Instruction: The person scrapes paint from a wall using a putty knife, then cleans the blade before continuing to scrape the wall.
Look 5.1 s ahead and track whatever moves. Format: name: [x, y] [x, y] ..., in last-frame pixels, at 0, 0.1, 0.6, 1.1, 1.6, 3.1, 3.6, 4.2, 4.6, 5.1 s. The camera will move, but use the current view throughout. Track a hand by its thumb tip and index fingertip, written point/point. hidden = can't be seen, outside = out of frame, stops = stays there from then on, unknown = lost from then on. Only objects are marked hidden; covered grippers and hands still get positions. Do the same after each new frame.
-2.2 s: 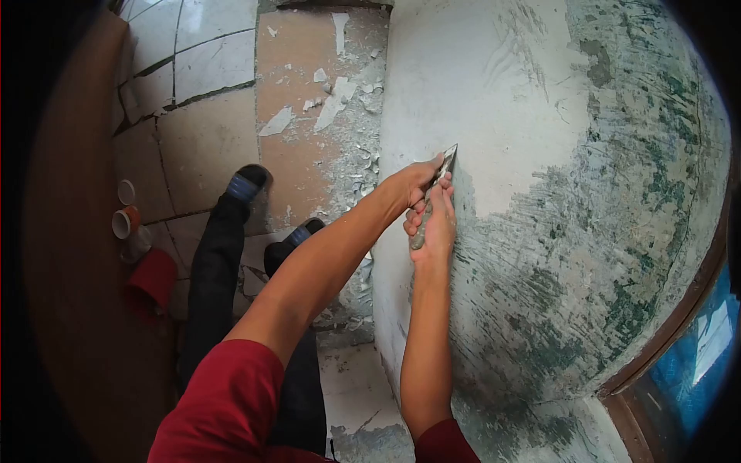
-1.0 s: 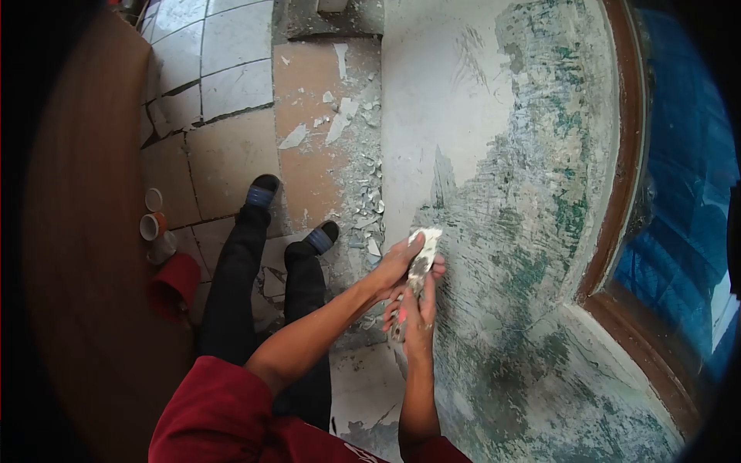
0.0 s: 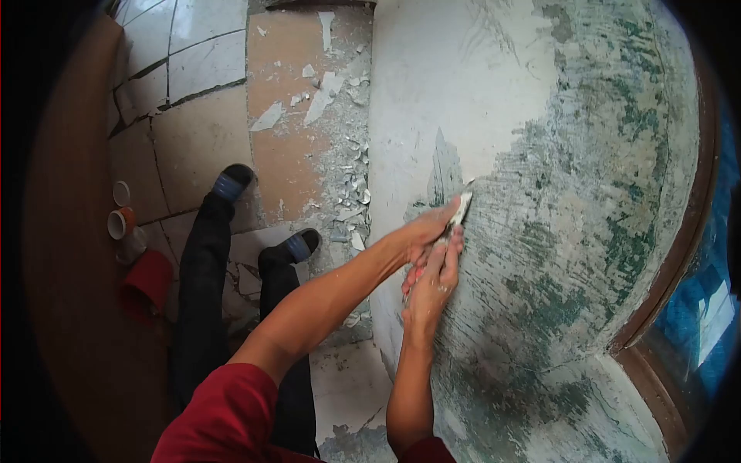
metal putty knife with grey handle: [445, 238] [444, 241] [441, 234] [442, 230] [441, 240] [439, 211] [440, 229] [436, 193] [437, 172] [411, 166]
left hand: [458, 197]/[460, 220] [459, 199]/[461, 223] [455, 193]/[450, 222] [452, 190]/[453, 221] [460, 199]/[456, 226] [452, 170]/[447, 205] [456, 185]/[453, 215] [452, 152]/[447, 182] [448, 141]/[445, 166] [410, 133]/[425, 145]
right hand: [442, 245]/[445, 231] [443, 248]/[449, 233] [438, 240]/[444, 227] [440, 237]/[435, 228] [436, 248]/[444, 233] [437, 219]/[442, 206] [436, 227]/[449, 213] [434, 195]/[446, 184] [434, 173]/[440, 165] [417, 157]/[413, 151]

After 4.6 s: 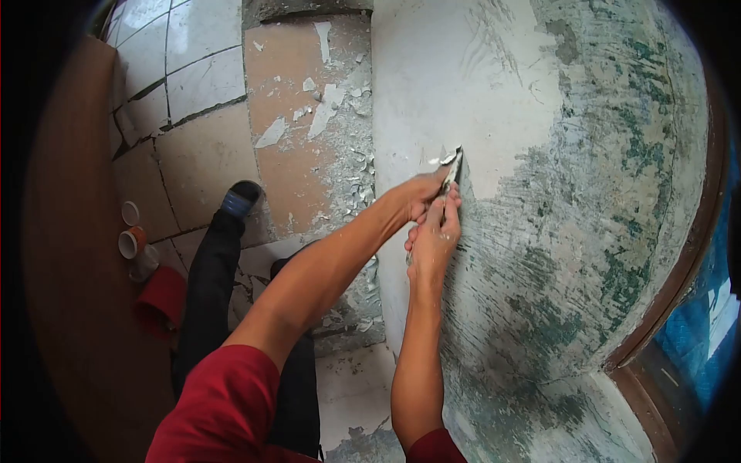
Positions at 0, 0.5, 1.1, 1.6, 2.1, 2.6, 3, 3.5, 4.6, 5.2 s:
metal putty knife with grey handle: [441, 196] [415, 191] [380, 335] [432, 231] [433, 214] [431, 216] [433, 204] [427, 176] [448, 255] [451, 242]
left hand: [452, 162]/[449, 187] [414, 155]/[429, 167] [383, 280]/[392, 298] [444, 183]/[436, 216] [440, 171]/[441, 204] [444, 170]/[434, 204] [444, 158]/[442, 193] [437, 135]/[435, 166] [471, 208]/[467, 238] [471, 201]/[467, 231]
right hand: [439, 201]/[445, 189] [421, 185]/[417, 177] [382, 335]/[367, 346] [434, 230]/[428, 224] [435, 215]/[432, 208] [434, 211]/[427, 211] [436, 198]/[430, 196] [429, 171]/[431, 163] [455, 263]/[441, 265] [453, 253]/[443, 249]

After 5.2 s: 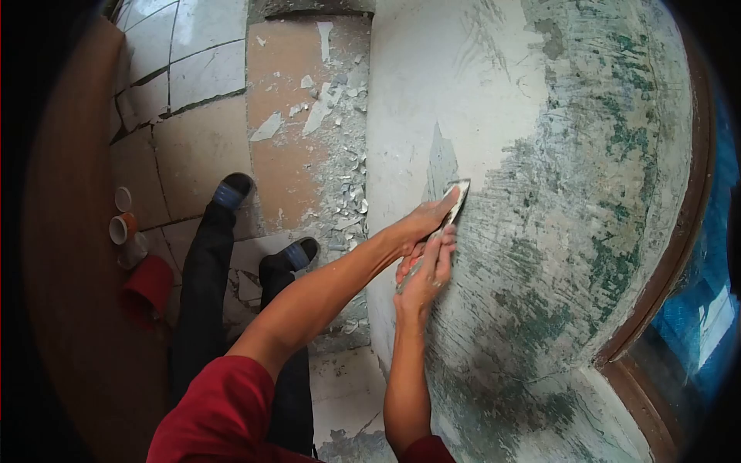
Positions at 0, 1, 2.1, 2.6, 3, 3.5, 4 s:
metal putty knife with grey handle: [437, 234] [429, 254] [437, 231] [430, 220] [429, 218] [435, 210] [429, 202]
left hand: [458, 194]/[453, 224] [456, 206]/[450, 235] [459, 187]/[451, 221] [447, 191]/[447, 214] [445, 185]/[438, 213] [446, 179]/[438, 208] [442, 168]/[436, 196]
right hand: [438, 243]/[429, 240] [433, 256]/[419, 257] [440, 233]/[425, 235] [435, 225]/[426, 221] [433, 218]/[424, 216] [439, 207]/[435, 199] [432, 200]/[416, 207]

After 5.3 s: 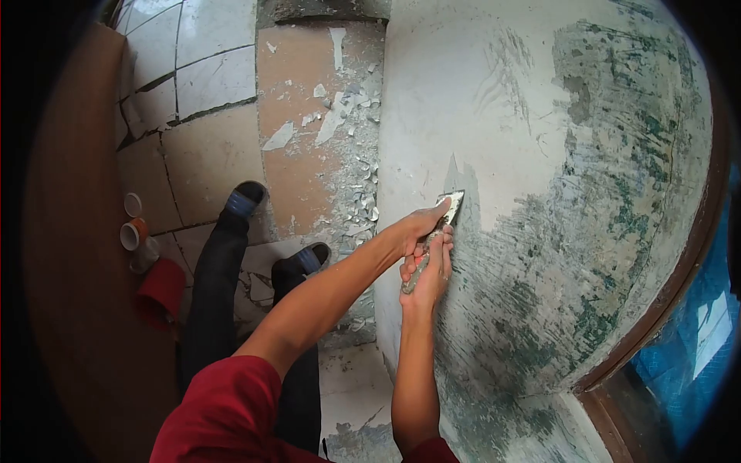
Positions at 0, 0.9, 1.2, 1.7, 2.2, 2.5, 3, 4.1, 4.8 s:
metal putty knife with grey handle: [434, 240] [435, 222] [433, 207] [436, 196] [364, 260] [313, 354] outside hidden [664, 54]
left hand: [447, 194]/[448, 225] [452, 188]/[440, 216] [449, 174]/[438, 204] [450, 158]/[443, 186] [363, 214]/[373, 230] [308, 269]/[318, 303] [398, 462]/[400, 459] unknown
right hand: [444, 232]/[433, 227] [440, 220]/[440, 211] [437, 203]/[435, 196] [439, 186]/[439, 179] [365, 262]/[358, 278] [310, 362]/[305, 369] outside unknown

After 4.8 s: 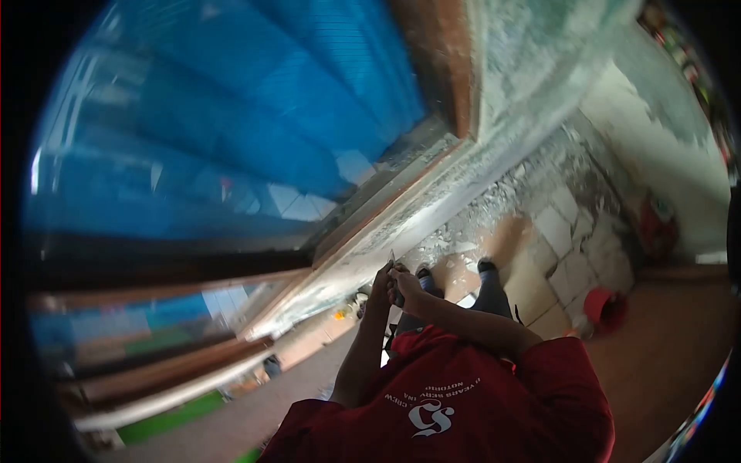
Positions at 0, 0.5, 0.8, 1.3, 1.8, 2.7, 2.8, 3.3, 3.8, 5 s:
metal putty knife with grey handle: [395, 281] [379, 263] [382, 262] [383, 263] [391, 260] [389, 264] [387, 265] [395, 260] stops
left hand: [390, 257]/[395, 266] [381, 243]/[381, 254] [385, 244]/[384, 254] [384, 246]/[384, 254] [392, 241]/[391, 251] [387, 245]/[387, 255] [386, 246]/[385, 255] [392, 241]/[392, 253] [394, 238]/[395, 248] [393, 234]/[393, 247]
right hand: [391, 270]/[393, 270] [382, 252]/[377, 255] [385, 253]/[381, 255] [388, 256]/[382, 264] [393, 251]/[386, 259] [389, 256]/[384, 266] [391, 255]/[385, 266] [398, 254]/[390, 264] stops

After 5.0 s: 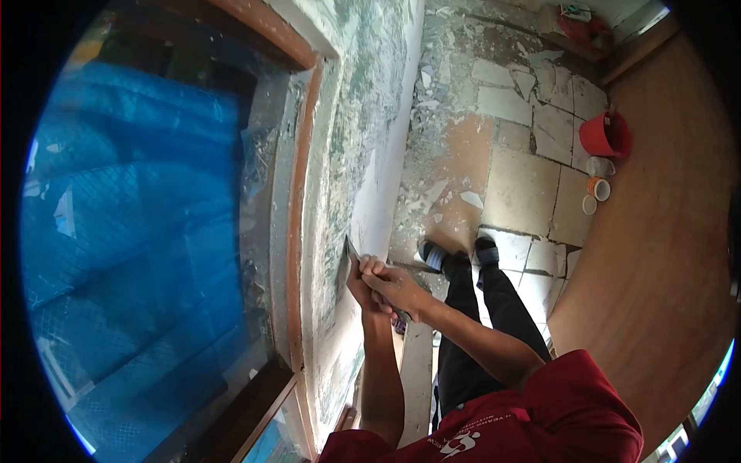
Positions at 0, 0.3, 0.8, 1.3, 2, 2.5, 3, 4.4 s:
metal putty knife with grey handle: [373, 279] [376, 275] [376, 263] [373, 282] [375, 278] [378, 279] [376, 271] [375, 268]
left hand: [347, 254]/[360, 269] [354, 247]/[364, 262] [354, 244]/[366, 256] [354, 259]/[355, 253] [361, 255]/[355, 254] [362, 259]/[357, 257] [361, 255]/[358, 252] [356, 243]/[352, 243]
right hand: [366, 273]/[371, 289] [370, 264]/[375, 281] [369, 261]/[374, 278] [371, 278]/[363, 277] [370, 270]/[366, 277] [374, 272]/[369, 282] [372, 266]/[367, 276] [373, 264]/[367, 271]

